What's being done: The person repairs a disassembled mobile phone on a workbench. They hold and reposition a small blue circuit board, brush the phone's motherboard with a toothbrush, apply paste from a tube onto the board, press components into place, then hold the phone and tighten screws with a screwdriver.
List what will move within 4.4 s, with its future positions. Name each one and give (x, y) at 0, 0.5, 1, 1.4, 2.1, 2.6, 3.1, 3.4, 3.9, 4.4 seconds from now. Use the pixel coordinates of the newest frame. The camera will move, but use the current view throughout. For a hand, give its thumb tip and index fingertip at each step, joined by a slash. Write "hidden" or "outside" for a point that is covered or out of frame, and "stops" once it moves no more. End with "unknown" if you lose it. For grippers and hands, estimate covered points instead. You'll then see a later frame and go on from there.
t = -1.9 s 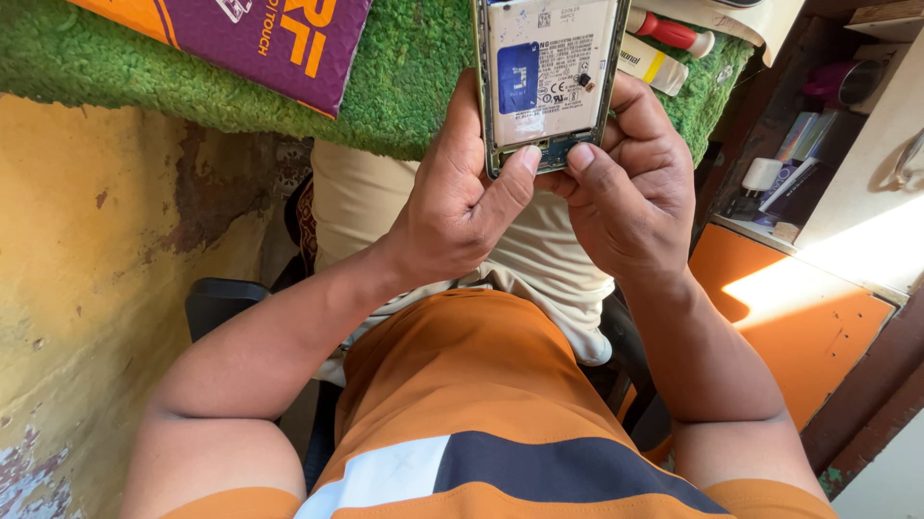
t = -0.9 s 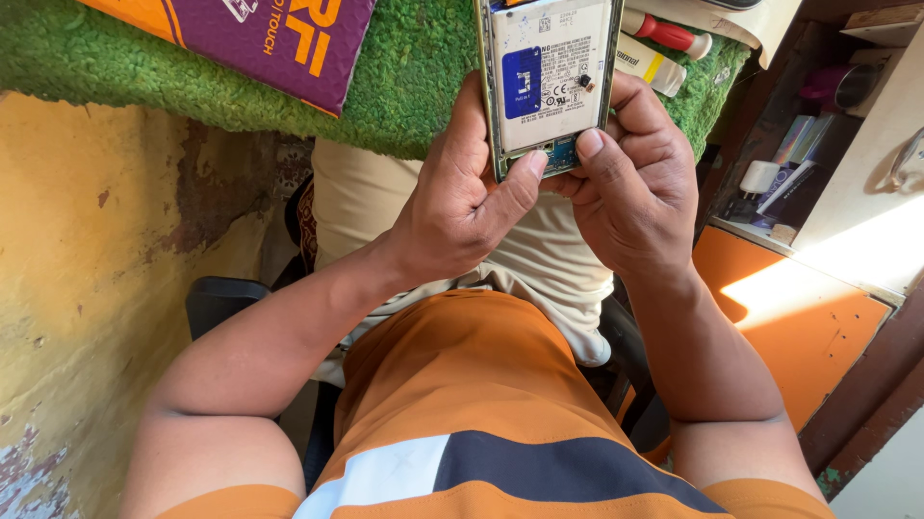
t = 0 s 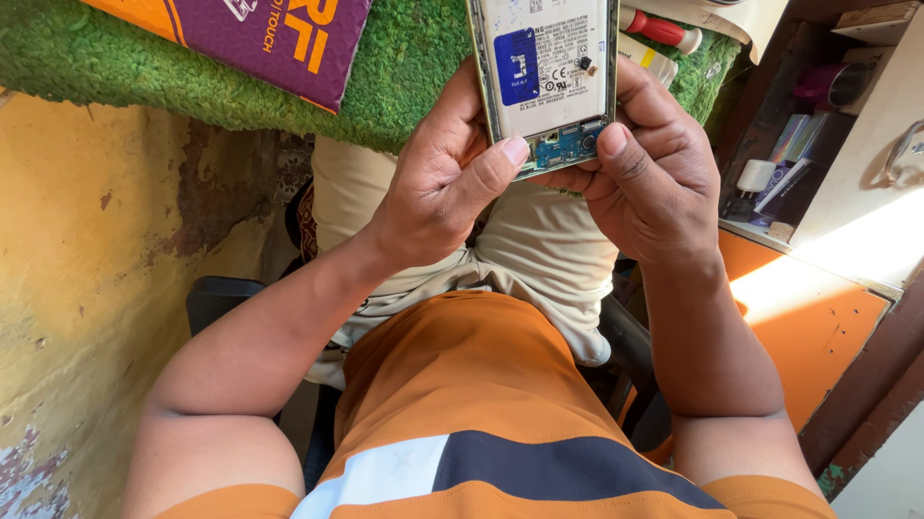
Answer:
opened smartphone with exposed battery: (543, 26) (492, 62) (522, 70) (531, 68) (532, 71) (506, 66) (493, 58) (490, 53) (485, 48) (494, 56)
tiny black phone component: (586, 65) (548, 98) (562, 111) (567, 105) (562, 116) (639, 122) (587, 131) (554, 137) stops
left hand: (516, 149)/(523, 66) (484, 117)/(499, 85) (521, 136)/(528, 97) (529, 152)/(533, 94) (526, 155)/(527, 88) (510, 150)/(506, 89) (511, 150)/(498, 84) (518, 157)/(492, 78) (518, 160)/(486, 71) (525, 167)/(501, 88)
right hand: (619, 129)/(581, 67) (588, 155)/(567, 71) (561, 130)/(585, 108) (576, 110)/(597, 115) (569, 112)/(588, 102) (631, 131)/(671, 122) (569, 150)/(579, 143) (551, 135)/(584, 110) (553, 141)/(619, 107) (560, 147)/(652, 85)

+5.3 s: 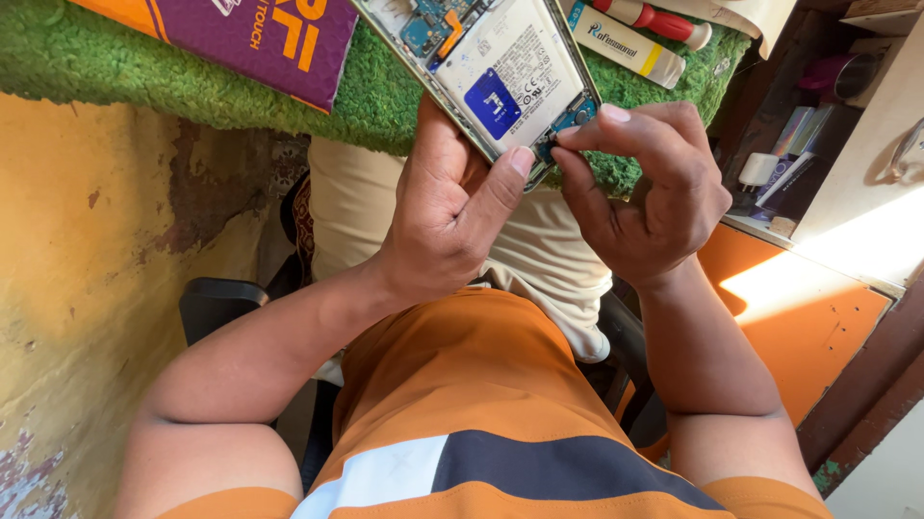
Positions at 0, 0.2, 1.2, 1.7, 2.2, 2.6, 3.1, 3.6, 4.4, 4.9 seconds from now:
opened smartphone with exposed battery: (485, 49) (457, 41) (422, 117) (409, 123) (384, 73) (394, 54) stops
tiny black phone component: (552, 141) (556, 136) (585, 99) stops
red and white screwdriver: (648, 16) (648, 16) (648, 16) (648, 16) (645, 21) (645, 55) (612, 148) (592, 152) stops
left hand: (518, 163)/(490, 79) (501, 149)/(465, 65) (514, 271)/(511, 229) (522, 280)/(515, 236) (463, 164)/(459, 127) (467, 136)/(392, 44) (468, 137)/(383, 38) (469, 137)/(386, 40) stops
right hand: (567, 147)/(624, 114) (605, 119)/(679, 75) (617, 200)/(612, 154) (615, 197)/(599, 155) (647, 112)/(666, 87) (670, 105)/(702, 84) (627, 200)/(663, 179) (587, 206)/(638, 195) (576, 216)/(633, 206) (579, 215)/(632, 207)

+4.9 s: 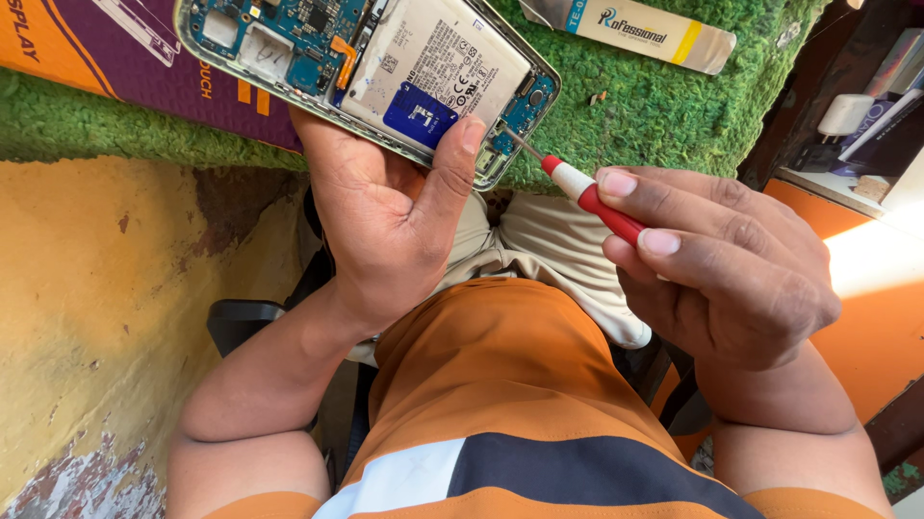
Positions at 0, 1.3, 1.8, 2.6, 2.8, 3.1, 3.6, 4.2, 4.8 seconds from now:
opened smartphone with exposed battery: (375, 53) (379, 55) (379, 56) (379, 57) (379, 59) (380, 55) (380, 56) (387, 51) (398, 40)
red and white screwdriver: (592, 196) (587, 201) (591, 202) (583, 211) (584, 205) (587, 204) (587, 205) (719, 71) outside
left hand: (470, 139)/(370, 42) (473, 138)/(375, 52) (473, 142)/(376, 59) (475, 143)/(374, 50) (474, 142)/(373, 46) (475, 142)/(371, 46) (476, 140)/(373, 44) (472, 136)/(359, 32) (480, 122)/(373, 25)
right hand: (602, 223)/(661, 225) (595, 235)/(660, 240) (599, 232)/(660, 239) (589, 241)/(646, 257) (589, 240)/(650, 245) (594, 236)/(658, 240) (596, 235)/(656, 238) (682, 121)/(732, 139) outside

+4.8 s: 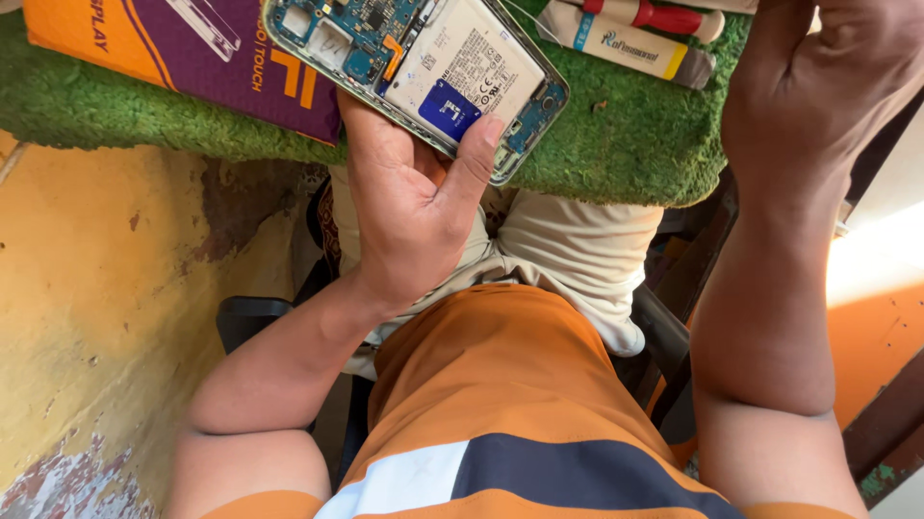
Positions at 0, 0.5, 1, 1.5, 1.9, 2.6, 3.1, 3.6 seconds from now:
opened smartphone with exposed battery: (419, 55) (409, 52) (397, 39) (408, 45) (407, 41) stops
orange and white toothbrush: hidden (865, 75) (671, 132) (660, 127) (649, 134) (634, 132) (635, 134) (639, 140)
left hand: (490, 131)/(396, 41) (483, 127)/(402, 45) (472, 113)/(401, 53) (484, 110)/(408, 51) (483, 107)/(406, 44) stops
right hand: (804, 3)/(788, 24) (845, 81)/(800, 96) (668, 165)/(688, 102) (667, 155)/(678, 105) (660, 156)/(677, 105) (651, 154)/(669, 114) (651, 153)/(672, 115) (653, 163)/(673, 126)

